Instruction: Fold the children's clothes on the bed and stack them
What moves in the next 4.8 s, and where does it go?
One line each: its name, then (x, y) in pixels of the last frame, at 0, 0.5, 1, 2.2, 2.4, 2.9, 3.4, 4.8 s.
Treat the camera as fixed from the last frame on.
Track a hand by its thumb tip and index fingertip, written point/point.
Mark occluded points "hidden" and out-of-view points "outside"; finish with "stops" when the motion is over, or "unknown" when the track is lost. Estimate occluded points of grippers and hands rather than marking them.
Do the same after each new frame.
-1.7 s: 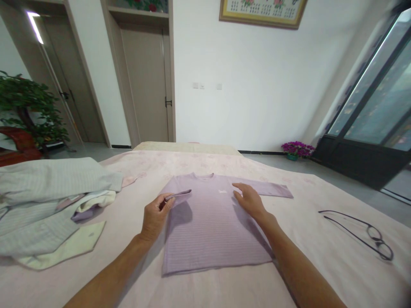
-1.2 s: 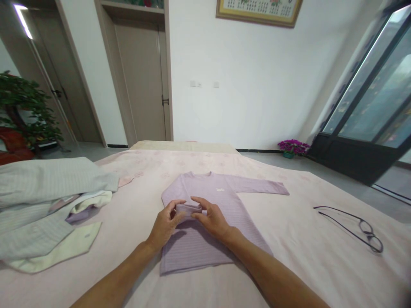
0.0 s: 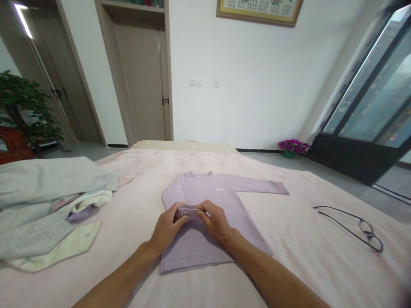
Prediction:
left hand: (189, 216)/(188, 209) (188, 215)/(185, 212) (186, 215)/(184, 217) (184, 214)/(182, 219) (184, 215)/(182, 219) (184, 215)/(182, 210) (186, 215)/(186, 214) (186, 214)/(189, 217)
right hand: (197, 211)/(197, 213) (196, 212)/(197, 216) (197, 213)/(197, 215) (197, 213)/(195, 210) (197, 213)/(194, 205) (196, 213)/(194, 212) (197, 214)/(195, 213) (200, 201)/(203, 201)

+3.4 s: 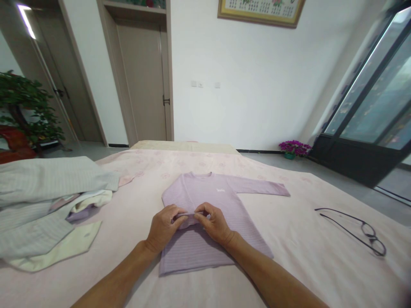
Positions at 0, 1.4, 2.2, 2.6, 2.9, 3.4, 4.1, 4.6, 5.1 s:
lilac long-sleeved child's shirt: (211, 218) (208, 218) (211, 216) (215, 210) (215, 206) (214, 205) (216, 210) stops
left hand: (186, 216)/(186, 215) (186, 215)/(189, 218) (170, 229)/(169, 231) (204, 227)/(207, 224) (199, 199)/(197, 202) (195, 177)/(195, 181) (192, 178)/(190, 178) (193, 177)/(187, 178) (187, 173)/(185, 176)
right hand: (197, 215)/(195, 214) (200, 202)/(204, 201) (227, 148)/(230, 141) (230, 137)/(232, 127) (223, 155)/(219, 141) (203, 234)/(194, 232) (197, 246)/(203, 244) (214, 249)/(203, 249) (200, 257)/(201, 251)

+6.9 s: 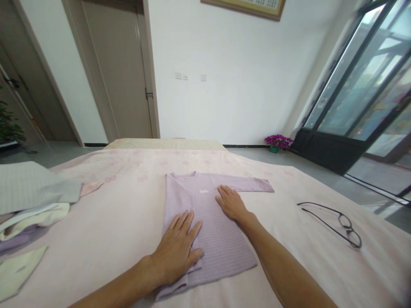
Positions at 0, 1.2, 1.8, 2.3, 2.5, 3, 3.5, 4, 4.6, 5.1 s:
lilac long-sleeved child's shirt: (203, 222) (203, 219) (200, 224) (195, 226) (190, 225) (190, 225) (192, 216) (192, 215) (192, 217) (189, 219)
left hand: (202, 252)/(202, 224) (190, 222)/(191, 205) (175, 202)/(176, 194) (168, 165)/(169, 162) (168, 155)/(169, 153) (184, 162)/(185, 163) (208, 233)/(217, 231) (211, 241)/(218, 240) (224, 283)/(227, 249) (217, 290)/(226, 259)
right hand: (217, 198)/(218, 189) (249, 177)/(253, 171) (228, 210)/(228, 196) (229, 230)/(222, 212) (216, 233)/(209, 214) (211, 242)/(204, 234) (203, 181)/(203, 184) (202, 176)/(202, 181) (200, 174)/(204, 172) (211, 194)/(211, 184)

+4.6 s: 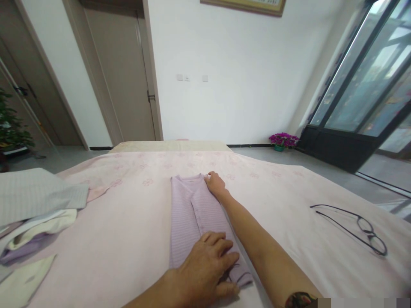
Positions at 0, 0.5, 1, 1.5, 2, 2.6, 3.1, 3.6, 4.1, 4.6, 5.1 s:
lilac long-sleeved child's shirt: (200, 222) (198, 225) (198, 231) stops
left hand: (241, 298)/(241, 259) (233, 305)/(240, 270) (244, 303)/(241, 302) (248, 289)/(245, 285) (245, 280)/(240, 282) (250, 289)/(246, 283) (247, 285)/(243, 279) (237, 299)/(237, 284) (202, 306)/outside (227, 299)/(228, 294) (232, 295)/(234, 298)
right hand: (206, 176)/(210, 174) (219, 197)/(218, 187) (257, 276)/(248, 270) (255, 279)/(250, 276) (262, 291)/(257, 289) (260, 292)/(257, 292) (262, 293)/(259, 293) (257, 285)/(255, 286) (261, 292)/(262, 296) (261, 290)/(260, 294) (263, 298)/(253, 299)

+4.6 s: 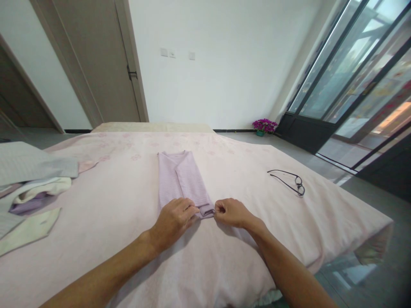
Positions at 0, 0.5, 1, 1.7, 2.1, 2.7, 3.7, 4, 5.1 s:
left hand: (196, 215)/(198, 214) (200, 215)/(202, 217) (187, 211)/(190, 209) (193, 207)/(196, 191) (192, 207)/(196, 190) unknown
right hand: (221, 214)/(220, 217) (220, 217)/(214, 218) (212, 203)/(203, 204) (177, 172)/(175, 165) unknown

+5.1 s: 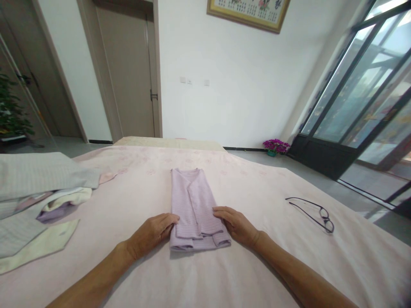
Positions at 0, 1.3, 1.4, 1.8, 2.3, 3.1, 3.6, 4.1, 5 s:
lilac long-sleeved child's shirt: (194, 208) (191, 195) (190, 195) (191, 195) (191, 193) (184, 191) (184, 189) (184, 189) (186, 199)
left hand: (173, 225)/(180, 225) (173, 193)/(168, 202) (173, 194)/(168, 198) (169, 200)/(175, 197) (168, 213)/(174, 194) (162, 191)/(164, 189) (165, 185)/(162, 181) (169, 188)/(165, 191) (159, 195)/(166, 195)
right hand: (222, 221)/(213, 215) (210, 192)/(213, 198) (209, 193)/(213, 195) (215, 199)/(210, 196) (214, 211)/(208, 193) (204, 191)/(202, 192) (201, 183)/(202, 184) (199, 185)/(202, 186) (218, 198)/(209, 194)

